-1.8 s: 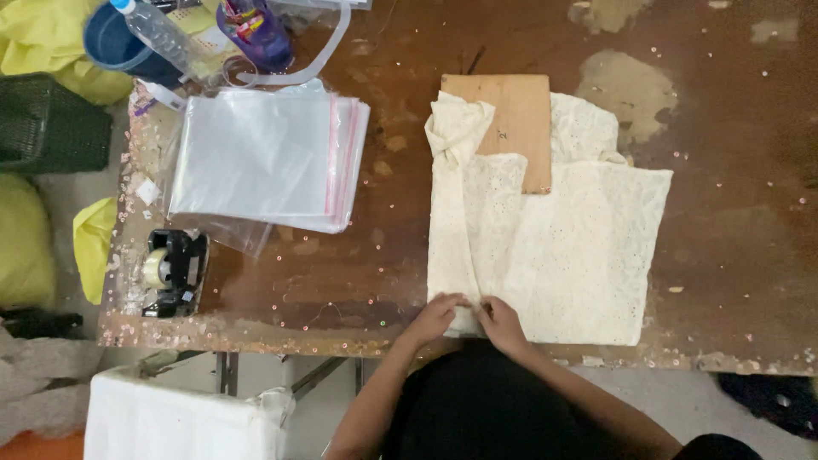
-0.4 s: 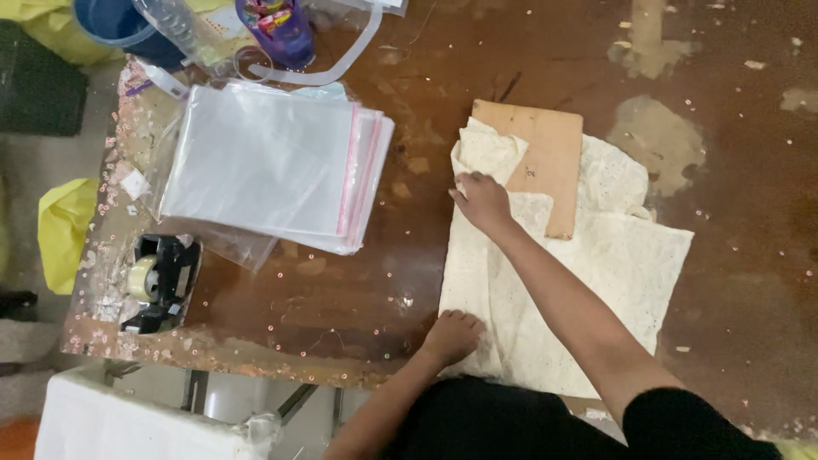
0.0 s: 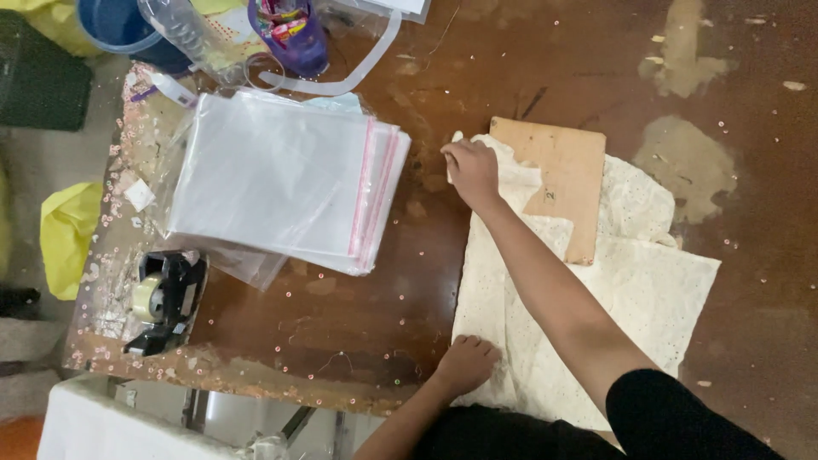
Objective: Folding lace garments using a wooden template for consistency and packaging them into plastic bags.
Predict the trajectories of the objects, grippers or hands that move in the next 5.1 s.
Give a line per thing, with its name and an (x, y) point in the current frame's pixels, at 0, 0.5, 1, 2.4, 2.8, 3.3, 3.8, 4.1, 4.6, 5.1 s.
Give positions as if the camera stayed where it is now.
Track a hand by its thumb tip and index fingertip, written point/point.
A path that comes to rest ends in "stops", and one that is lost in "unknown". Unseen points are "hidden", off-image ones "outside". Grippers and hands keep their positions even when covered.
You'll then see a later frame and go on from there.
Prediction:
cream lace garment: (575, 304) (578, 311) (588, 336) (582, 316) (588, 319) (595, 316) (594, 320) (600, 331) (586, 328) (584, 317)
left hand: (488, 361)/(493, 353) (494, 368)/(496, 360) (496, 400)/(499, 380) (521, 405)/(522, 372) (523, 408)/(520, 372) (525, 412)/(521, 375) (523, 415)/(521, 378) (521, 416)/(517, 380) (494, 410)/(503, 398) (539, 400)/(536, 378)
right hand: (456, 155)/(445, 153) (668, 242)/(688, 220) (514, 397)/(516, 382) (685, 306)/(666, 310) (724, 305)/(706, 302) (716, 336)/(687, 337) (692, 326)/(699, 314) (561, 394)/(548, 362) (531, 409)/(524, 381) (600, 395)/(603, 377)

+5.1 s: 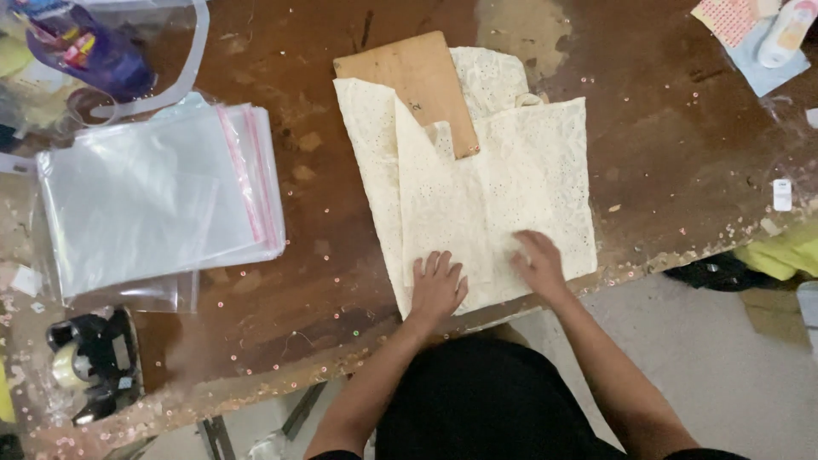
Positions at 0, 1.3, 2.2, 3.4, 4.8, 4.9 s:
cream lace garment: (476, 192) (439, 188) (459, 189) stops
left hand: (468, 280)/(462, 265) (432, 308)/(435, 297) (472, 274)/(463, 267) (350, 316)/(349, 316) (335, 302)/(333, 301) (370, 280)/(366, 277)
right hand: (515, 251)/(513, 235) (380, 221)/(376, 206) (470, 203)/(477, 210) (478, 205)/(486, 207) (626, 213)/(621, 207) (582, 199)/(581, 197)

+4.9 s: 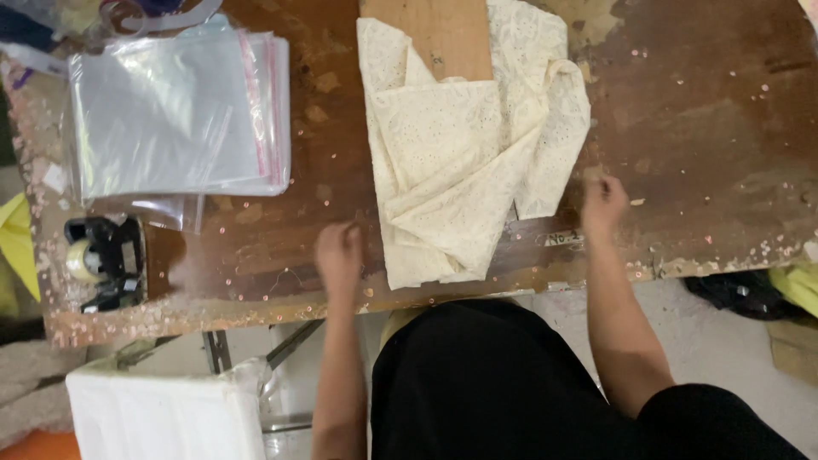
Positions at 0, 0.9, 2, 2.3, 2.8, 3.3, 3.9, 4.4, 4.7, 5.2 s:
cream lace garment: (463, 153) (468, 152) (456, 159) (458, 155) (460, 151) (465, 151) (461, 141) (436, 146) (428, 155) (425, 135)
left hand: (356, 229)/(353, 226) (434, 267)/(439, 254) (285, 233)/(287, 232) (360, 261)/(349, 267) (253, 279)/(222, 270) (479, 235)/(466, 222) (491, 253)/(479, 259) (438, 270)/(435, 272) (436, 271)/(431, 265) (438, 249)/(432, 234)
right hand: (596, 182)/(595, 179) (460, 225)/(455, 218) (436, 233)/(436, 223) (419, 241)/(430, 223) (426, 240)/(433, 222) (568, 134)/(594, 125) (575, 62)/(576, 86) (386, 151)/(396, 115) (446, 253)/(453, 221) (443, 259)/(442, 226)

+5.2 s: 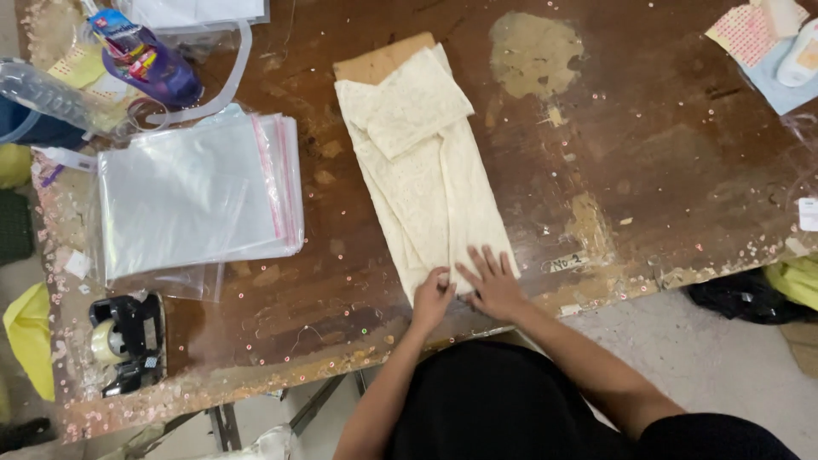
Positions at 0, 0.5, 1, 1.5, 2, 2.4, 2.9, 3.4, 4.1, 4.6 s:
cream lace garment: (428, 179) (426, 178) (430, 170) (435, 160) (435, 169) (429, 185) (432, 197) (447, 213) (426, 160) (423, 173)
wooden template board: (381, 61) (381, 61) (381, 61) (381, 61) (381, 61) (381, 61) (381, 61) (381, 61) (399, 106) (448, 233)
left hand: (455, 281)/(446, 268) (452, 217)/(445, 205) (455, 119)/(456, 104) (503, 125)/(508, 106) (452, 147)/(449, 119) (391, 252)/(399, 226) (395, 284)/(412, 263) (397, 260)/(408, 264) (377, 157)/(360, 167) (369, 232)/(361, 214)
right hand: (459, 291)/(454, 260) (447, 264)/(446, 239) (450, 249)/(448, 221) (453, 247)/(452, 223) (453, 253)/(450, 227) (471, 247)/(460, 231) (507, 243)/(482, 233) (510, 239)/(498, 232) (459, 141)/(475, 147) (485, 183)/(484, 154)

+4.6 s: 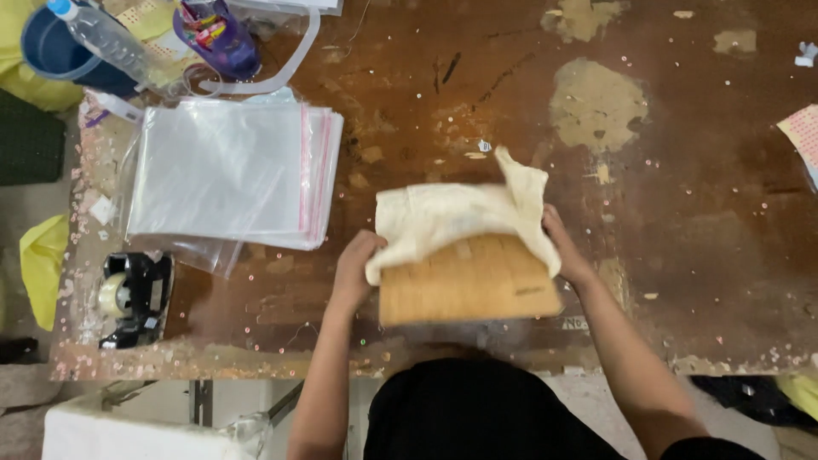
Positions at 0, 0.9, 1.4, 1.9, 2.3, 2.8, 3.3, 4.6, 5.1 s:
cream lace garment: (460, 217) (468, 252) (467, 265) (465, 255) (465, 254) (464, 260) (465, 264) (470, 284) (472, 298)
wooden template board: (469, 279) (482, 330) (492, 337) (492, 334) (493, 332) (493, 332) (487, 336) (618, 205) (618, 205)
left hand: (394, 267)/(390, 248) (404, 282)/(411, 282) (431, 299)/(430, 294) (428, 296)/(425, 301) (423, 293)/(400, 281) (425, 295)/(421, 289) (487, 276)/(498, 252) (450, 288)/(432, 265) (431, 310)/(405, 301)
right hand: (519, 240)/(524, 210) (532, 276)/(536, 273) (529, 280)/(533, 274) (530, 274)/(531, 271) (557, 228)/(578, 219) (513, 274)/(509, 261) (480, 346)/(486, 336) (559, 273)/(568, 269) (506, 292)/(523, 272)

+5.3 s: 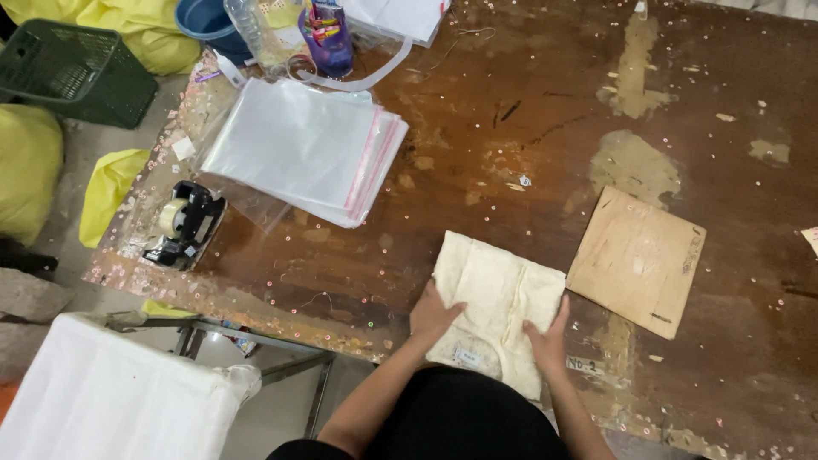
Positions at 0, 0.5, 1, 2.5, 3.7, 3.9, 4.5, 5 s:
cream lace garment: (493, 310) (496, 292) (489, 274) (565, 364) (526, 330) (549, 301) (523, 320) (513, 287)
clear plastic bag: hidden hidden (295, 141) (460, 238) (523, 206) (540, 198) (507, 247) (511, 230)
left hand: (463, 301)/(433, 281) (501, 348)/(516, 323) (351, 193)/(343, 183) (490, 311)/(499, 296) (530, 285)/(543, 283) (510, 273)/(529, 252) (534, 320)/(545, 285) (547, 310)/(550, 303)
right hand: (526, 317)/(561, 296) (492, 296)/(500, 298) (480, 270)/(500, 270) (554, 364)/(576, 369) (529, 310)/(519, 312) (546, 296)/(554, 299) (510, 311)/(522, 317) (511, 303)/(524, 302)

